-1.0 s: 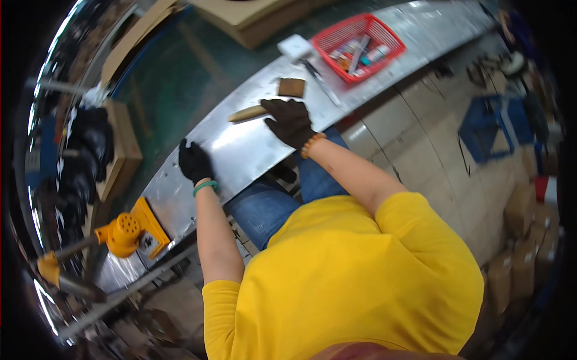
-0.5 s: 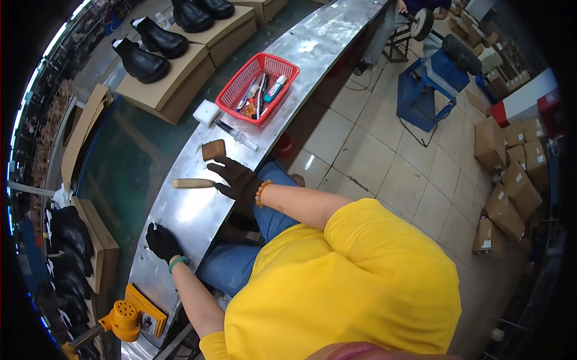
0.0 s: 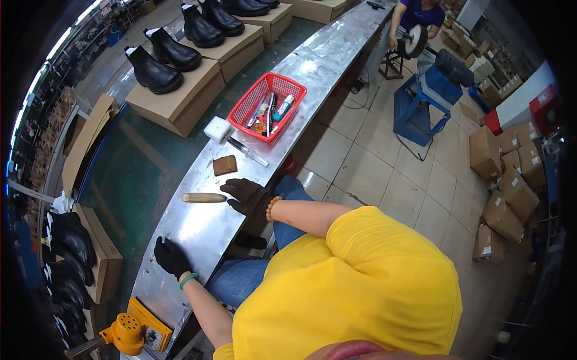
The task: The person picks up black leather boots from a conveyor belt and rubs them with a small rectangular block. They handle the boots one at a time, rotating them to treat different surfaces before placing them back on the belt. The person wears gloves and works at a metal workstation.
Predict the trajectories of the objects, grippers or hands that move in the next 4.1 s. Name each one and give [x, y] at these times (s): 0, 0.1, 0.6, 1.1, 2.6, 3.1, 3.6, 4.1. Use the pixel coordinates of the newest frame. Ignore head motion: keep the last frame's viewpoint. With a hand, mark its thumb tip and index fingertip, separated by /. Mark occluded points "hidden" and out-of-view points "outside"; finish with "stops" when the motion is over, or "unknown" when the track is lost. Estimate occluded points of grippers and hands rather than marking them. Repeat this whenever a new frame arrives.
left hand: [166, 240]/[159, 238] [166, 241]/[159, 238] [166, 242]/[159, 239] [166, 242]/[160, 239] [180, 239]/[164, 231] [237, 246]/[207, 226] [236, 238]/[208, 223] [234, 242]/[207, 227]
right hand: [230, 202]/[222, 187] [230, 203]/[221, 189] [231, 204]/[222, 191] [231, 204]/[226, 196] [242, 207]/[231, 197] [236, 209]/[227, 196] [333, 167]/[335, 159] [340, 178]/[344, 178]

